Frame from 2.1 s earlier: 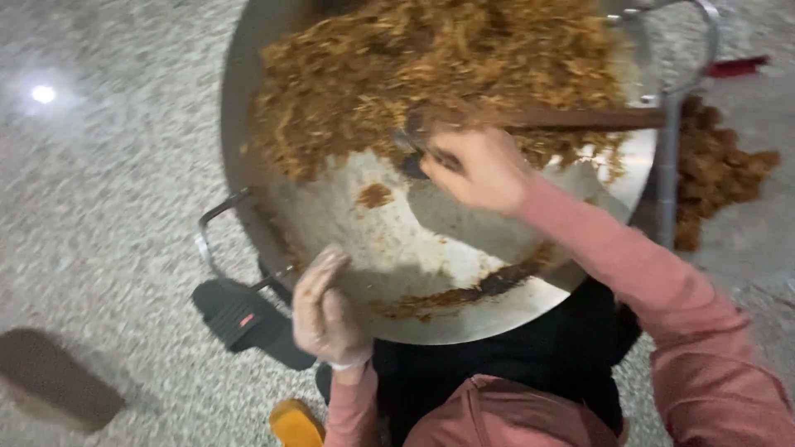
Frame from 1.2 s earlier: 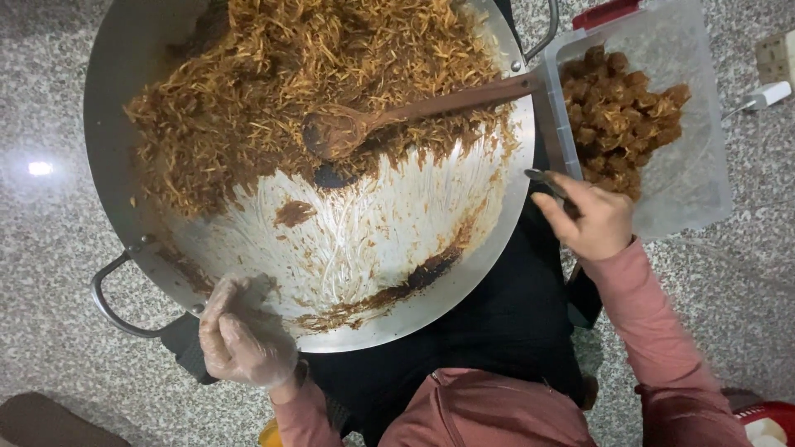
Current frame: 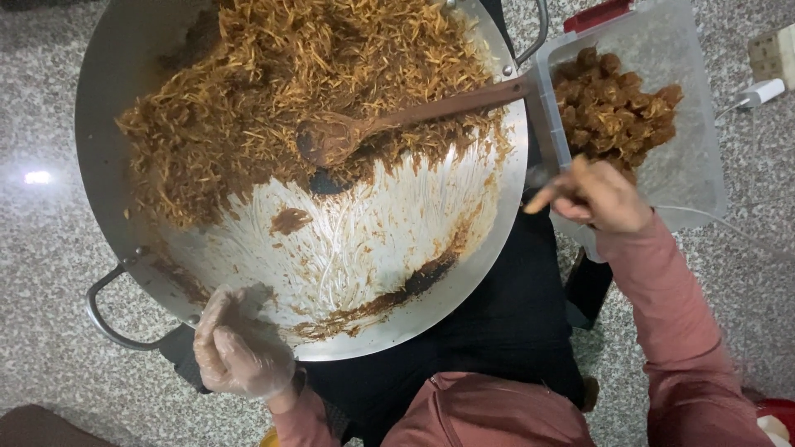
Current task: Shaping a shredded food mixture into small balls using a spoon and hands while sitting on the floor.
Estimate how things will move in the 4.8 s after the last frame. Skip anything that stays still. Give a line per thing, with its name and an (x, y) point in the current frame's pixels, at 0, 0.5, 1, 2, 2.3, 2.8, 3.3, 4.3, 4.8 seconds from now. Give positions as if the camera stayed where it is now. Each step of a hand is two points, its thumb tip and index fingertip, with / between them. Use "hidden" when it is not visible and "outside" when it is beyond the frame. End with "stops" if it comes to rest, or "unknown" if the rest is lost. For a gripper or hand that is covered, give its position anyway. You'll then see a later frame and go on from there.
small metal spoon: (544, 181) (525, 187) (508, 193) (468, 212) (513, 133) (499, 137) (476, 182) (437, 257) (410, 228)
ball of shredded food: hidden hidden hidden hidden hidden hidden hidden (424, 263) (397, 233)
thin white cable: (698, 212) (695, 188) (679, 210) (650, 247) stops
right hand: (569, 169)/(534, 207) (539, 130)/(531, 118) (543, 204)/(531, 192) (490, 215)/(466, 217) (550, 162)/(521, 132) (523, 163)/(510, 145) (476, 160)/(452, 138) (449, 257)/(443, 251) (424, 233)/(425, 230)

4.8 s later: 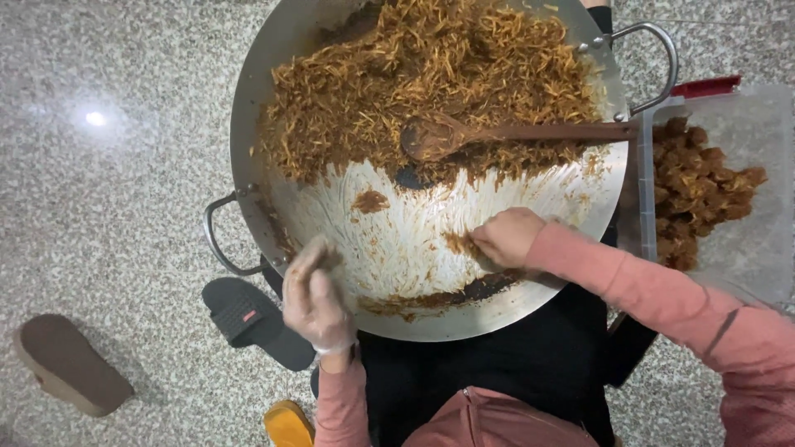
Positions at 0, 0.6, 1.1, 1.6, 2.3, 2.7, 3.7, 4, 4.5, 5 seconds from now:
small metal spoon: (471, 241) (471, 274) (465, 301) (475, 334) (485, 315) (490, 312) (492, 303) stops
ball of shredded food: (457, 243) (456, 278) (428, 268) (398, 289) (391, 269) (393, 284) (373, 294) (374, 277) (391, 289) (407, 283)
left hand: (326, 266)/(326, 247) (445, 267)/(456, 257) (407, 253)/(418, 233) (368, 249)/(380, 285) (351, 249)/(392, 244) (357, 244)/(376, 275) (344, 256)/(364, 294) (374, 261)/(368, 232) (369, 255)/(385, 286) (404, 266)/(408, 257)
right hand: (485, 248)/(484, 247) (484, 277)/(474, 277) (489, 305)/(478, 299) (480, 334)/(487, 342) (501, 325)/(500, 323) (503, 321)/(502, 320) (505, 318)/(505, 317) stops

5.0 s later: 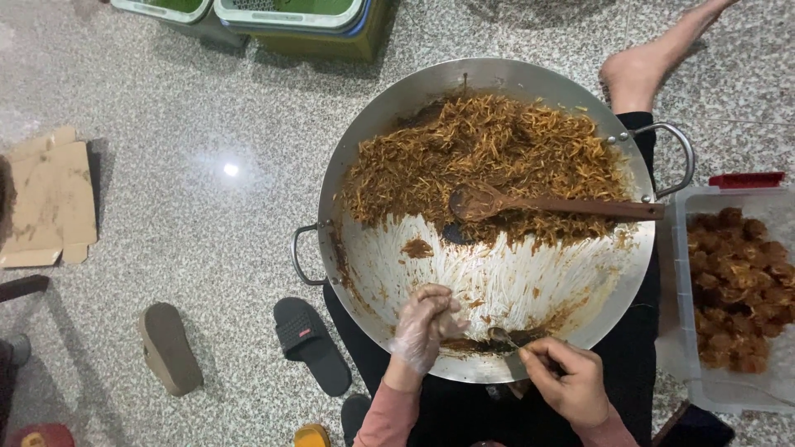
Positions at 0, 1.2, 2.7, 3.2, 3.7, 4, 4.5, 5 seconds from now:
small metal spoon: (513, 344) (530, 356) hidden (475, 242) (462, 301) (457, 317) (453, 323) (501, 350)
ball of shredded food: (440, 312) (456, 303) hidden hidden hidden hidden hidden hidden
ball of shredded food: hidden hidden hidden (462, 241) (447, 297) (444, 308) (430, 294) (436, 302)
left hand: (440, 296)/(445, 289) (462, 266)/(466, 300) (397, 297)/(377, 274) (397, 297)/(393, 278) (419, 296)/(409, 267) (442, 303)/(449, 289) (393, 294)/(430, 273) (426, 300)/(432, 282)
right hand: (526, 359)/(527, 358) (540, 366)/(541, 365) (502, 244)/(503, 241) (487, 256)/(491, 256) (471, 295)/(467, 303) (469, 318)/(464, 328) (445, 326)/(453, 318) (491, 367)/(494, 371)

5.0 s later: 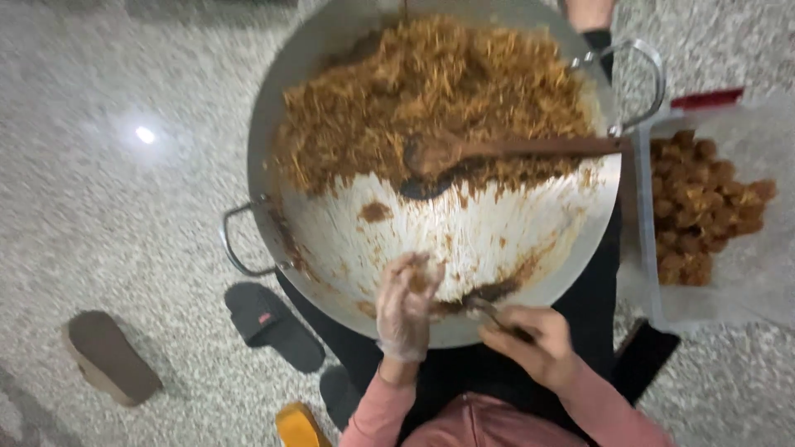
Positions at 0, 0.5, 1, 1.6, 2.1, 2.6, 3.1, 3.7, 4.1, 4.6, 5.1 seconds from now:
small metal spoon: (494, 317) (590, 287) (558, 293) (460, 271) (372, 211) (381, 260) (398, 261) (382, 279) (405, 283) (497, 282) (499, 288)
ball of shredded food: (417, 279) (417, 283) (413, 301) (346, 270) (318, 269) (313, 269) (329, 275) (311, 266) (378, 278) (387, 268) (404, 288)
left hand: (406, 280)/(408, 257) (402, 276)/(420, 259) (393, 264)/(407, 295) (333, 267)/(337, 248) (305, 271)/(313, 257) (305, 274)/(313, 258) (322, 274)/(325, 260) (305, 274)/(309, 256) (383, 276)/(388, 261) (374, 254)/(387, 244) (379, 252)/(398, 287)
right hand: (488, 337)/(491, 340) (588, 309)/(596, 285) (560, 317)/(566, 293) (481, 290)/(467, 271) (386, 226)/(374, 210) (410, 275)/(398, 263) (414, 272)/(405, 267) (396, 287)/(401, 289) (420, 289)/(404, 285) (514, 299)/(505, 284) (515, 302)/(507, 289)

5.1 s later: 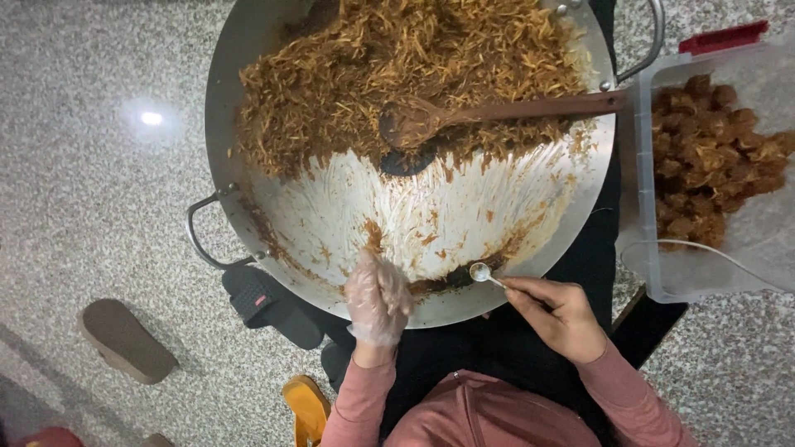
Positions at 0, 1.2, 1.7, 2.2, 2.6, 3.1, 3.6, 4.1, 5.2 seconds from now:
small metal spoon: (494, 281) (498, 277) (510, 281) (524, 286) (513, 284) (515, 285) (529, 250) hidden (411, 163)
long wooden spoon: (499, 110) (499, 110) (499, 110) (494, 109) outside outside outside stops
ball of shredded food: (388, 289) (385, 267) (619, 209) hidden hidden hidden hidden hidden hidden
left hand: (359, 251)/(381, 288) (389, 248)/(394, 244) (644, 216)/(649, 157) (486, 127)/(489, 86) (393, 45)/(404, 47) (303, 5)/outside (346, 134)/(332, 95) (335, 264)/(322, 252) (324, 262)/(324, 254)
right hand: (511, 296)/(502, 282) (517, 294)/(508, 282) (533, 295)/(517, 287) (540, 302)/(527, 286) (531, 303)/(519, 286) (530, 305)/(521, 288) (541, 273)/(533, 248) (427, 150)/(429, 152) (423, 178)/(432, 174)

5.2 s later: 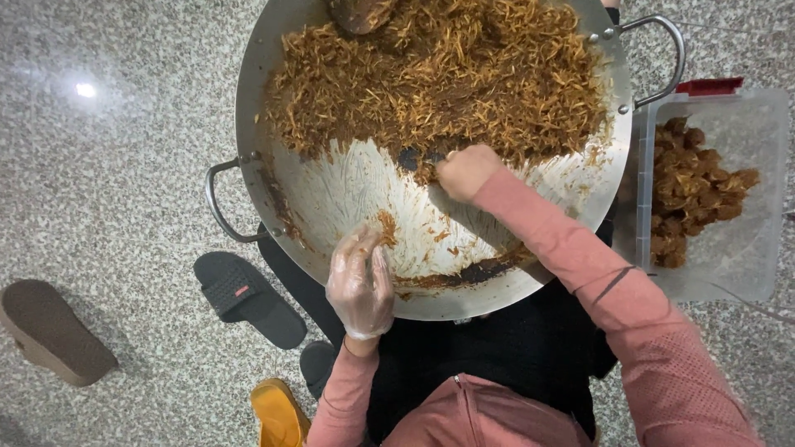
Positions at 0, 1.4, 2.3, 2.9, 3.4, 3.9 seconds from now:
small metal spoon: (436, 168) (459, 258) (467, 245) (481, 238) (476, 230) (502, 245)
ball of shredded food: (425, 174) (439, 244) (440, 235) (441, 235) (445, 248) (389, 271)
left hand: (379, 244)/(380, 236) (443, 246)/(434, 228) (436, 238)/(427, 223) (430, 240)/(421, 230) (450, 250)/(441, 243) (374, 244)/(380, 257)
right hand: (448, 182)/(455, 181) (462, 270)/(459, 256) (476, 263)/(472, 248) (491, 258)/(489, 245) (483, 247)/(478, 231) (510, 258)/(507, 247)

